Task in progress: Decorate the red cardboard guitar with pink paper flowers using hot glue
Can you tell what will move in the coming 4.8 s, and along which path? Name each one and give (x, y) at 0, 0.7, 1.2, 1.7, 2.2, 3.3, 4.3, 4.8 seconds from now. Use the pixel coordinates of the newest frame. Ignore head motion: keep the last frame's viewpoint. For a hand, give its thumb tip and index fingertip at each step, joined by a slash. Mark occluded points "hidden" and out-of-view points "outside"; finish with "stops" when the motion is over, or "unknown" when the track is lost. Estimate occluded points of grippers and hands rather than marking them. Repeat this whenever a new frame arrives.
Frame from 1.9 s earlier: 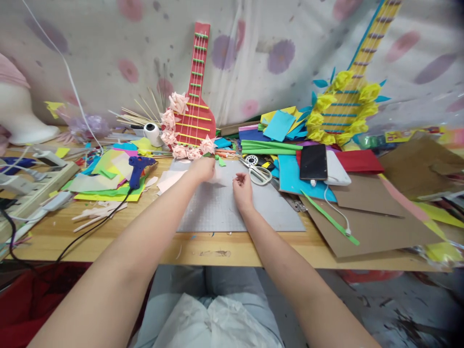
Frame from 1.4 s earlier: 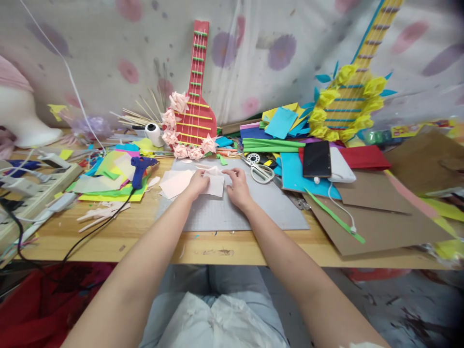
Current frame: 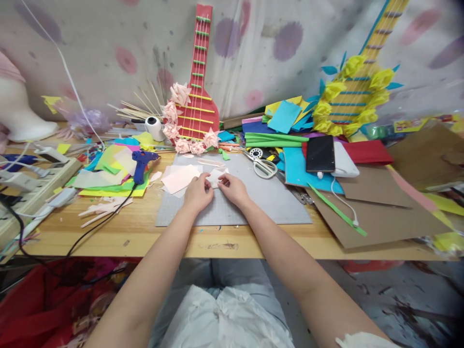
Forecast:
left hand: (209, 188)/(211, 176) (212, 185)/(210, 176) (213, 185)/(214, 186) (212, 187)/(214, 186) (208, 187)/(214, 185) (210, 183)/(216, 168) (217, 187)/(218, 188) (216, 185)/(214, 174)
right hand: (220, 184)/(218, 180) (223, 184)/(220, 180) (223, 184)/(220, 182) (222, 186)/(219, 180) (227, 186)/(221, 178) (236, 178)/(236, 170) (231, 182)/(227, 173) (222, 185)/(221, 177)

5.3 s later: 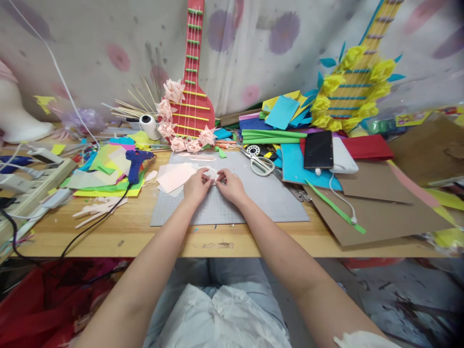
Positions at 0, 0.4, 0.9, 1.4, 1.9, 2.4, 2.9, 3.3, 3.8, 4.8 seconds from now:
left hand: (212, 180)/(208, 170) (211, 177)/(208, 170) (209, 182)/(208, 173) (209, 182)/(211, 182) (209, 182)/(211, 183) (209, 183)/(211, 184) (212, 182)/(210, 183) (205, 184)/(210, 183) (206, 185)/(210, 183) (201, 173)/(202, 168)
right hand: (217, 182)/(216, 175) (218, 183)/(215, 177) (219, 182)/(215, 176) (219, 181)/(215, 176) (218, 180)/(215, 177) (218, 181)/(215, 177) (217, 182)/(215, 178) (219, 183)/(214, 178) (220, 182)/(215, 177) (228, 180)/(224, 173)

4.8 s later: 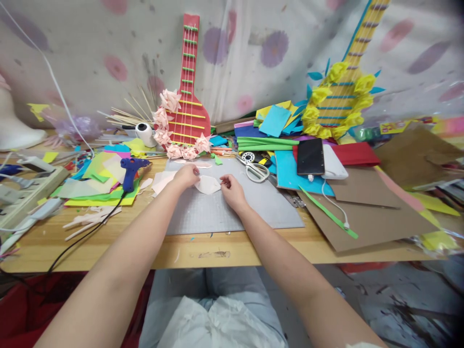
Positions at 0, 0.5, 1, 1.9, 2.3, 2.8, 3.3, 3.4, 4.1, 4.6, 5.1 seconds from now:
left hand: (197, 180)/(198, 175) (190, 179)/(198, 175) (200, 183)/(201, 184) (204, 185)/(206, 186) (201, 187)/(203, 188) (202, 188)/(203, 186) (202, 187)/(205, 187) (202, 186)/(204, 187) (205, 185)/(205, 177) (205, 183)/(205, 177) (204, 183)/(202, 174)

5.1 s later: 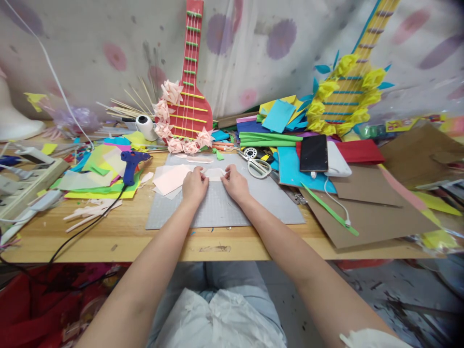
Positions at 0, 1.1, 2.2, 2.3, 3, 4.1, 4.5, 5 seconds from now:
left hand: (205, 178)/(203, 169) (206, 179)/(209, 178) (204, 178)/(211, 176) (203, 177)/(209, 174) (204, 170)/(209, 168) (206, 184)/(212, 166) (204, 179)/(208, 165) (211, 185)/(218, 174)
right hand: (224, 177)/(224, 171) (226, 179)/(224, 169) (229, 172)/(234, 163) (230, 172)/(234, 163) (228, 169)/(233, 161) (236, 176)/(231, 162) (235, 176)/(230, 162) (234, 177)/(228, 165)

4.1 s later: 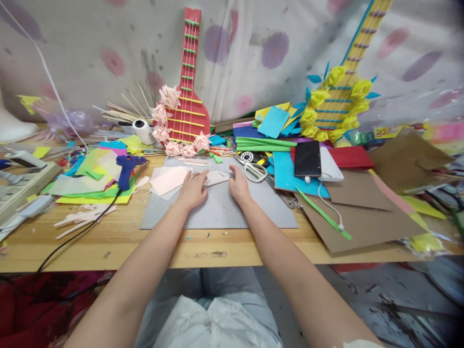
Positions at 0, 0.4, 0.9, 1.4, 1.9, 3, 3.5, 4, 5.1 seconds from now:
thin wooden skewer: (227, 175) (225, 175) (225, 175) (243, 166) (241, 163) (217, 180) (216, 181) stops
left hand: (203, 189)/(209, 170) (200, 183)/(205, 169) (207, 189)/(215, 179) (207, 179)/(212, 174) (219, 180)/(214, 170) (208, 187)/(206, 174) (205, 185)/(208, 179) (204, 187)/(206, 176) (202, 184)/(202, 174)
right hand: (232, 180)/(228, 166) (232, 180)/(227, 167) (230, 181)/(225, 170) (245, 169)/(243, 165) (245, 173)/(244, 165) (224, 182)/(220, 181) (226, 184)/(222, 182) (226, 185)/(222, 182) (219, 183)/(220, 180)

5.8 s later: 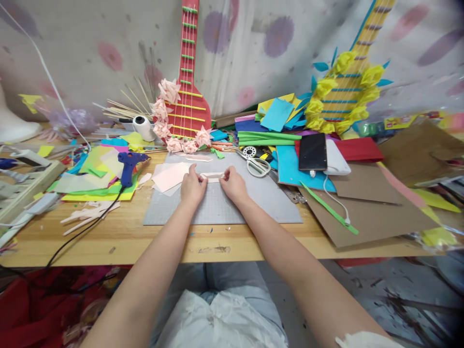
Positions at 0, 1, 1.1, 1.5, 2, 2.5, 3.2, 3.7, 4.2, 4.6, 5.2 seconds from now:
thin wooden skewer: (215, 177) hidden hidden hidden hidden (260, 162) (283, 161) hidden hidden hidden hidden
black smartphone: (312, 152) (312, 152) (312, 152) (312, 152) (312, 152) (312, 152) (331, 156) stops
white power bank with cable: (336, 159) (336, 159) (336, 159) (336, 159) (336, 159) (336, 159) (356, 162) stops
large blue paper sheet: (291, 168) (291, 168) (291, 168) (291, 168) (291, 168) (291, 168) (312, 172) stops
red paper stack: (360, 150) (360, 150) (360, 150) (360, 150) (360, 150) (360, 150) (378, 150) stops
large brown cardboard sheet: (376, 217) (376, 217) (376, 217) (376, 217) (376, 217) (376, 217) (389, 219) stops
small brown cardboard sheet: (365, 184) (365, 184) (365, 184) (365, 184) (365, 184) (365, 184) (388, 185) stops
long green paper strip: (329, 209) (329, 209) (329, 209) (329, 209) (329, 209) (329, 209) (344, 209) stops
bundle of green paper strips: (268, 138) (268, 138) (268, 138) (268, 138) (268, 138) (268, 138) (280, 138) stops
left hand: (205, 180)/(197, 165) (207, 180)/(208, 179) (211, 180)/(208, 179) (204, 180)/(206, 180) (198, 181)/(204, 179) (196, 181)/(200, 177) (195, 179)/(199, 175) (210, 171)/(207, 171) (209, 179)/(207, 176) (209, 180)/(210, 175) (208, 183)/(212, 183)
right hand: (224, 178)/(224, 174) (220, 178)/(221, 176) (217, 179)/(221, 176) (225, 178)/(223, 174) (230, 177)/(225, 173) (268, 165)/(274, 160) (282, 165)/(284, 161) (221, 175)/(222, 172) (221, 177)/(222, 171) (221, 177)/(220, 171) (223, 180)/(220, 179)

